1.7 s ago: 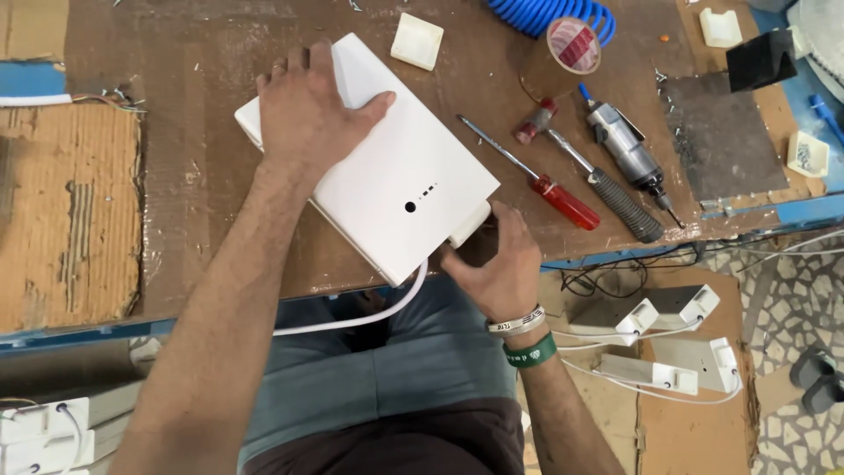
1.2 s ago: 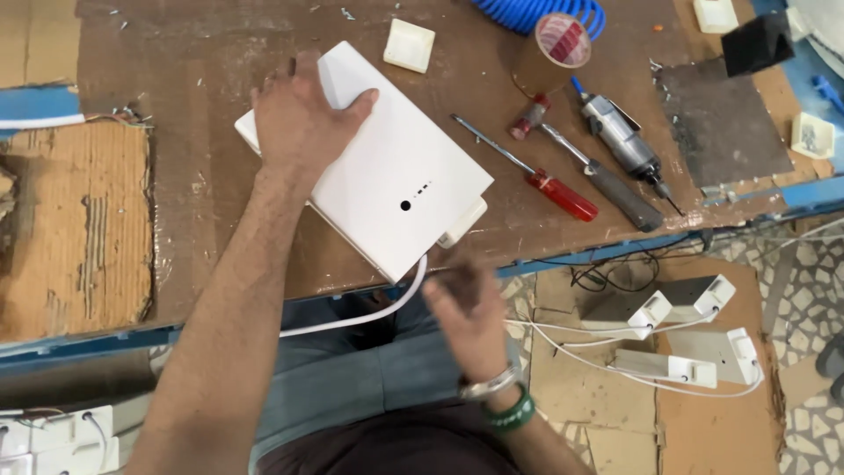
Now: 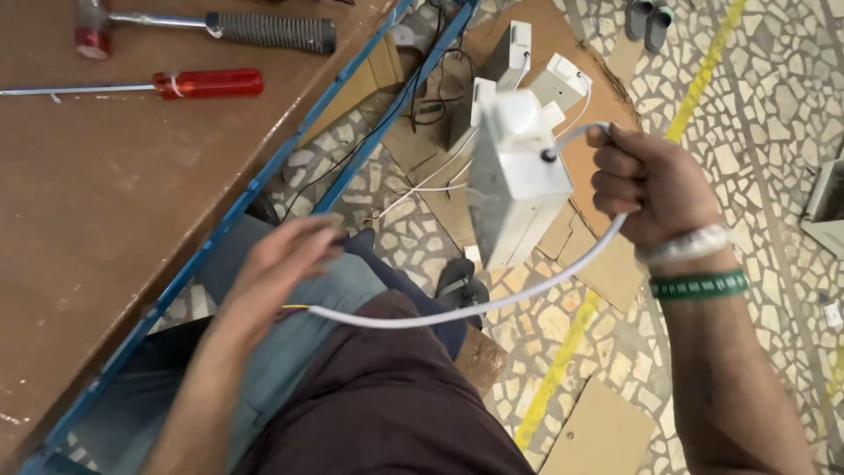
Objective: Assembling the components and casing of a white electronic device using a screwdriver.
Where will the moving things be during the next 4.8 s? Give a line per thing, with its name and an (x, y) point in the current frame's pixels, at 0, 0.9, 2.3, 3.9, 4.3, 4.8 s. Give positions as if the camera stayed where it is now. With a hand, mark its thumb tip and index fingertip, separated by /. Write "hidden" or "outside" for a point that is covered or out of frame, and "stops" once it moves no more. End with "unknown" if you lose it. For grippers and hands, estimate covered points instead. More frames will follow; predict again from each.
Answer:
white electronic device with cable: (517, 178) (527, 150) hidden hidden hidden hidden
left hand: (322, 234)/(334, 219) (239, 366)/(217, 357) outside unknown
right hand: (621, 128)/(598, 142) (614, 125)/(606, 124) unknown

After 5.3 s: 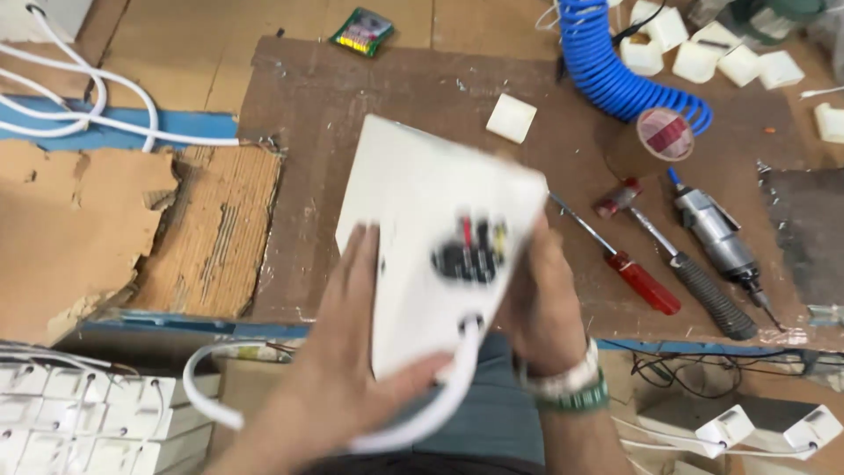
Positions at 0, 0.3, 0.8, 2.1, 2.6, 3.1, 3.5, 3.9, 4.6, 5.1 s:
white electronic device with cable: (429, 244) (429, 274) (421, 192) (441, 155) stops
small white square plastic cover: (510, 117) (510, 117) (510, 117) (552, 373) (451, 407) (481, 396) (460, 389) (477, 389) stops
red-handled screwdriver: (612, 255) (612, 255) (612, 255) (612, 255) (648, 252) (665, 262) (665, 259) (663, 262) (664, 267) (665, 272)
left hand: (441, 360)/(362, 228) (461, 417)/(377, 284) (461, 299)/(392, 214) (562, 399)/(554, 331) (453, 420)/(446, 381) (486, 414)/(481, 371) (470, 407)/(464, 366) (481, 414)/(477, 371) stops
right hand: (542, 227)/(498, 164) (560, 309)/(491, 223) (487, 231)/(474, 176) (564, 353)/(564, 341) (640, 265)/(652, 251) (633, 225)/(624, 211) (616, 218)/(606, 209) (627, 233)/(628, 218) (610, 228)/(605, 209) (650, 119)/(663, 118)

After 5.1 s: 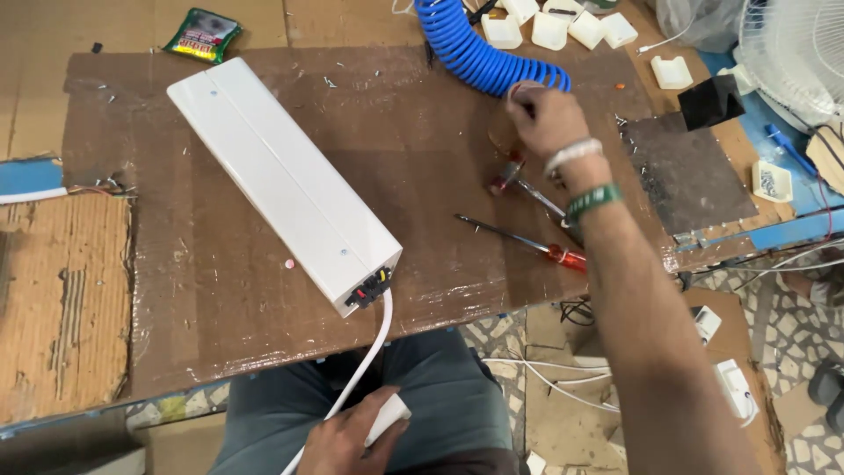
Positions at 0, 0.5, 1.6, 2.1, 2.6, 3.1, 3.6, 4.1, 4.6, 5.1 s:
red-handled screwdriver: (541, 247) (541, 247) (541, 247) (541, 247) (541, 247) (544, 245) (544, 242) (536, 244) (535, 242) (562, 207)
right hand: (507, 103)/(518, 100) (491, 90)/(516, 106) (546, 48)/(545, 89) (416, 243)/(425, 239) (499, 232)/(494, 212) (484, 216)/(489, 201) (470, 206)/(476, 200) (456, 216)/(455, 203) (457, 210)/(460, 207) (501, 153)/(502, 143)

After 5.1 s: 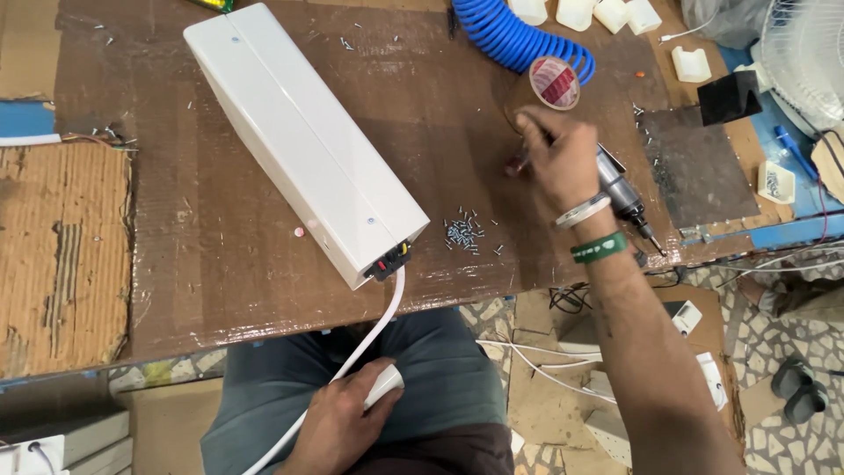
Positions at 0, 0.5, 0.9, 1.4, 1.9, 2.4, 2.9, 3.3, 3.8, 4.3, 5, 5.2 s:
small white square plastic cover: (382, 385) (379, 385) (430, 365) (449, 305) (443, 292) (443, 300) (433, 309) (434, 311) (433, 311) (422, 300) (414, 295) (416, 296)
left hand: (397, 394)/(390, 361) (397, 390)/(386, 363) (417, 369)/(426, 335) (437, 314)/(448, 287) (432, 305)/(439, 276) (434, 312)/(443, 285) (424, 319)/(432, 293) (423, 318)/(432, 297) (415, 314)/(427, 299) (410, 307)/(416, 311) (405, 304)/(409, 311) (403, 305)/(408, 310)
right hand: (521, 121)/(523, 110) (516, 137)/(520, 124) (512, 245)/(498, 226) (511, 244)/(514, 231) (481, 280)/(483, 268) (477, 284)/(477, 270) (485, 258)/(482, 242) (479, 260)/(476, 248) (472, 267)/(475, 253) (442, 321)/(441, 310) (431, 331)/(433, 318) (461, 315)/(462, 300)

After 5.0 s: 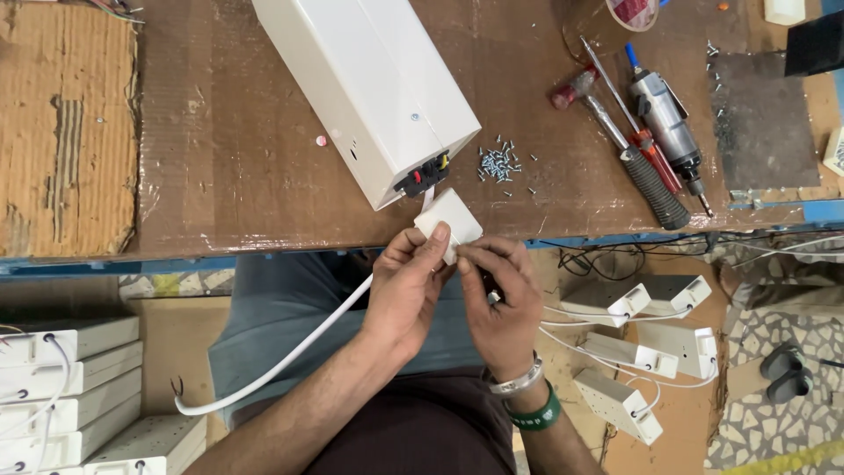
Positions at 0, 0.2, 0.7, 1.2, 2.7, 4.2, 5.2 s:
small white square plastic cover: (448, 224) (451, 225) (453, 238) (438, 247) (428, 265) (417, 273) (414, 223)
red-handled screwdriver: (636, 127) (636, 127) (636, 127) (636, 127) (636, 127) (636, 127) (636, 174)
left hand: (437, 232)/(439, 240) (435, 232)/(439, 239) (423, 245)/(440, 228) (419, 263)/(424, 234) (404, 261)/(428, 254) (394, 252)/(423, 265) (401, 234)/(403, 215)
right hand: (463, 263)/(468, 250) (496, 252)/(500, 237) (479, 264)/(491, 232) (479, 273)/(493, 240) (457, 255)/(455, 231) (479, 246)/(496, 208) (630, 210)/(653, 187)

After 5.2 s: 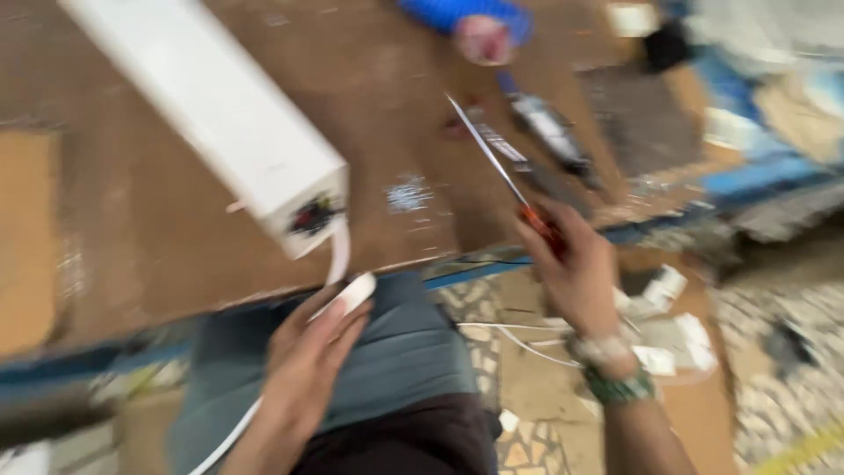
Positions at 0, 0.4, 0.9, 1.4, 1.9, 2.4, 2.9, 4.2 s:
small white square plastic cover: (348, 296) (330, 280) (331, 276) (310, 255) (299, 241) (299, 239) (301, 241) (315, 246)
red-handled screwdriver: (518, 201) (465, 332) (460, 336) (440, 319) (439, 309) (450, 301) (453, 307) (463, 320)
left hand: (334, 309)/(340, 290) (314, 291)/(330, 279) (315, 285)/(328, 276) (302, 267)/(310, 261) (287, 258)/(307, 252) (282, 259)/(307, 250) (292, 261)/(309, 256) (309, 266)/(318, 259)
right hand: (518, 232)/(531, 208) (481, 367)/(487, 330) (469, 369)/(476, 328) (444, 350)/(451, 314) (441, 345)/(453, 307) (455, 337)/(475, 308) (463, 333)/(464, 330) (480, 329)/(471, 343)

